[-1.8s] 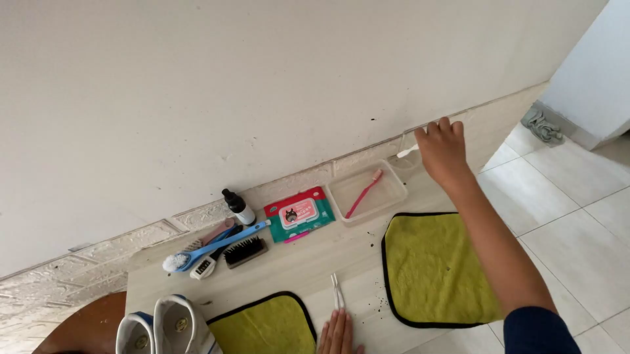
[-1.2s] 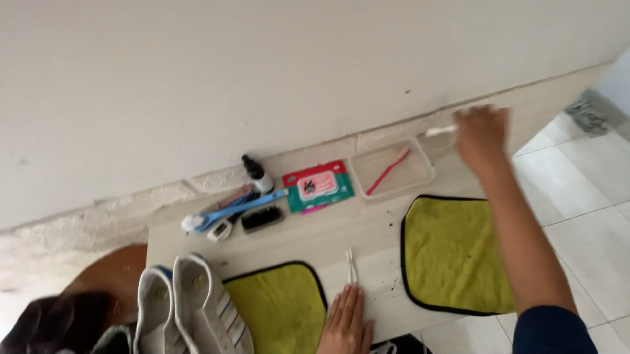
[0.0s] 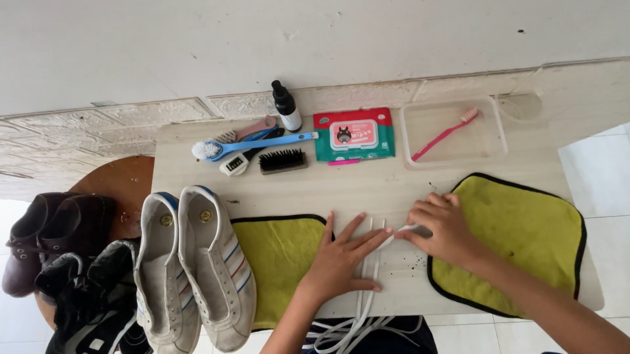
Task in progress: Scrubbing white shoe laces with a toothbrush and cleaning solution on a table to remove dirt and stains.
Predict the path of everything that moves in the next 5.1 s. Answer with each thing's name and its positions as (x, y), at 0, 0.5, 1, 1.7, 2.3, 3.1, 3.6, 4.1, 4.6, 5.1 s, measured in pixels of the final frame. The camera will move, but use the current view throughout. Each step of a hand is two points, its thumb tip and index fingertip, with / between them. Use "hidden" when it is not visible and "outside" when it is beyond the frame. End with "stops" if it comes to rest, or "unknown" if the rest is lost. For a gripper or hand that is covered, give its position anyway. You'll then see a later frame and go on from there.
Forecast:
white toothbrush: (409, 230) (404, 231) (403, 234) (407, 243) (401, 245) (407, 239) (406, 235) (571, 98) (573, 96) (539, 122)
left hand: (380, 292)/(388, 231) (382, 296)/(386, 227) (382, 300)/(386, 232) (381, 301)/(385, 232) (382, 302)/(385, 230) (381, 303)/(386, 230) (383, 303)/(386, 229) (387, 304)/(392, 233) stops
right hand: (395, 237)/(413, 228) (393, 240)/(406, 227) (392, 238)/(403, 235) (386, 249)/(401, 249) (384, 250)/(394, 248) (389, 245)/(401, 242) (397, 235)/(396, 238) (595, 115)/(580, 110) (586, 94)/(575, 97) (529, 126)/(534, 120)

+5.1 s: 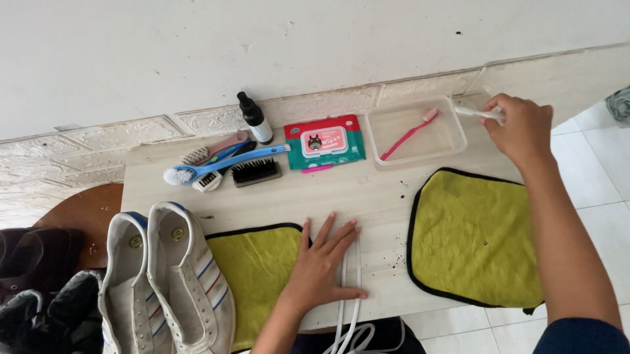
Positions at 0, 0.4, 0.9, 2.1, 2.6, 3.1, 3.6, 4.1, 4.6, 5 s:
white toothbrush: (490, 115) (500, 120) (513, 139) (502, 137) (387, 231) (376, 247) (374, 248) (372, 254) (375, 248) (377, 222)
clear plastic cup: (475, 101) (483, 96) (493, 113) (485, 140) stops
left hand: (369, 298)/(359, 229) (369, 298)/(357, 228) (368, 299)/(356, 228) (368, 296)/(354, 225) (366, 304)/(360, 227) (366, 307)/(360, 222) stops
right hand: (482, 120)/(486, 114) (493, 121)/(491, 117) (516, 142)/(505, 133) (541, 145)/(517, 135) (375, 243)/(386, 228) (362, 256)/(379, 249) (363, 255)/(374, 246) (360, 264)/(375, 255) (365, 256)/(380, 248) (366, 231)/(376, 220)

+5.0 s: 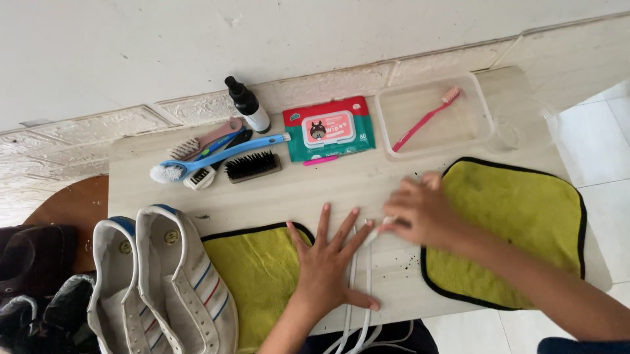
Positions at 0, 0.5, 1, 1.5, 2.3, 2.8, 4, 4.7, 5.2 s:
white toothbrush: (391, 221) (399, 209) (519, 130) (425, 202) (383, 226) (402, 222) (390, 229) (388, 232) (411, 220)
left hand: (377, 314)/(372, 222) (378, 312)/(364, 217) (381, 287)/(369, 230) (378, 297)/(363, 227) (374, 298)/(361, 222) (380, 285)/(358, 221) (380, 291)/(373, 232) (380, 295)/(370, 229) (384, 295)/(374, 232)
right hand: (379, 231)/(389, 219) (382, 214)/(399, 208) (557, 129)/(533, 127) (420, 207)/(424, 195) (375, 231)/(390, 224) (393, 220)/(402, 222) (374, 233)/(390, 229) (370, 237)/(387, 231) (394, 226)/(414, 221)

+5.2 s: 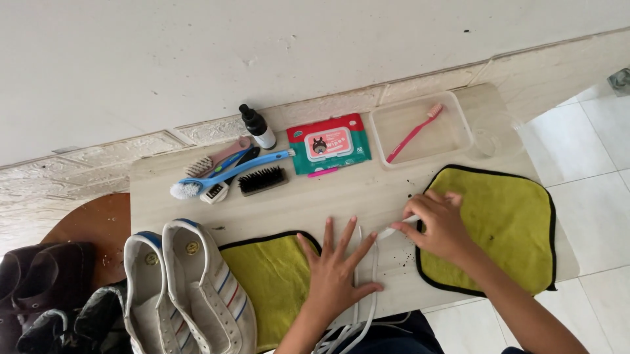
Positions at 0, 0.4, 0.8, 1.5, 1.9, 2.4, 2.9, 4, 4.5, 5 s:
white toothbrush: (407, 222) (399, 236) (391, 258) (410, 220) (505, 136) (505, 156) (388, 243) (386, 253) (383, 261) (381, 269)
left hand: (386, 289)/(376, 234) (384, 291)/(377, 234) (384, 291)/(376, 234) (385, 295)/(376, 235) (358, 288)/(357, 240) (367, 288)/(372, 247) (369, 297)/(372, 243) (367, 305)/(373, 238) stops
right hand: (392, 228)/(409, 222) (386, 243)/(402, 235) (376, 266)/(394, 255) (399, 222)/(418, 218) (524, 142)/(520, 142) (518, 151)/(508, 152) (379, 247)/(390, 241) (380, 262)/(381, 257) (378, 265)/(376, 265) (368, 277)/(381, 269)

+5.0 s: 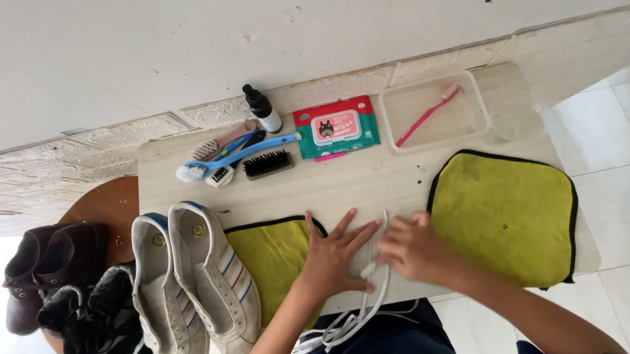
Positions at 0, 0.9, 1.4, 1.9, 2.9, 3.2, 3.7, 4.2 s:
white toothbrush: (388, 256) (409, 280) (420, 273) (547, 121) (400, 236) (396, 235) (401, 222) (396, 233)
white shoelaces: (367, 308) (372, 320) (370, 333) (369, 334) (367, 329) (366, 325) stops
left hand: (372, 295)/(378, 223) (379, 296)/(376, 222) (385, 298)/(374, 228) (384, 299)/(376, 243) (384, 311)/(380, 233) (381, 306)/(377, 229) stops
right hand: (374, 263)/(388, 256) (398, 285)/(392, 254) (405, 286)/(410, 242) (567, 125)/(545, 117) (387, 241)/(401, 232) (380, 241)/(396, 231) (387, 226)/(401, 220) (378, 240)/(390, 230)

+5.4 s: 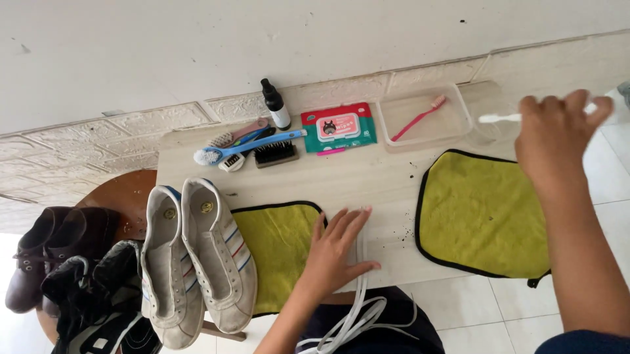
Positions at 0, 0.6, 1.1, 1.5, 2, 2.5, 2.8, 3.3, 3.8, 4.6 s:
white toothbrush: (526, 116) (498, 123) (537, 110) (396, 224) (379, 230) (371, 249) (371, 246) (371, 249) (381, 227) (381, 218)
left hand: (382, 267)/(368, 211) (363, 237)/(366, 239) (358, 243)/(364, 213) (366, 282)/(369, 212) (366, 282)/(366, 205) stops
right hand: (552, 142)/(532, 128) (524, 132)/(502, 128) (554, 121)/(541, 108) (390, 227)/(400, 221) (365, 234)/(381, 228) (359, 255)/(372, 248) (364, 251)/(374, 244) (360, 255)/(373, 247) (370, 231)/(381, 226) (371, 221)/(383, 217)

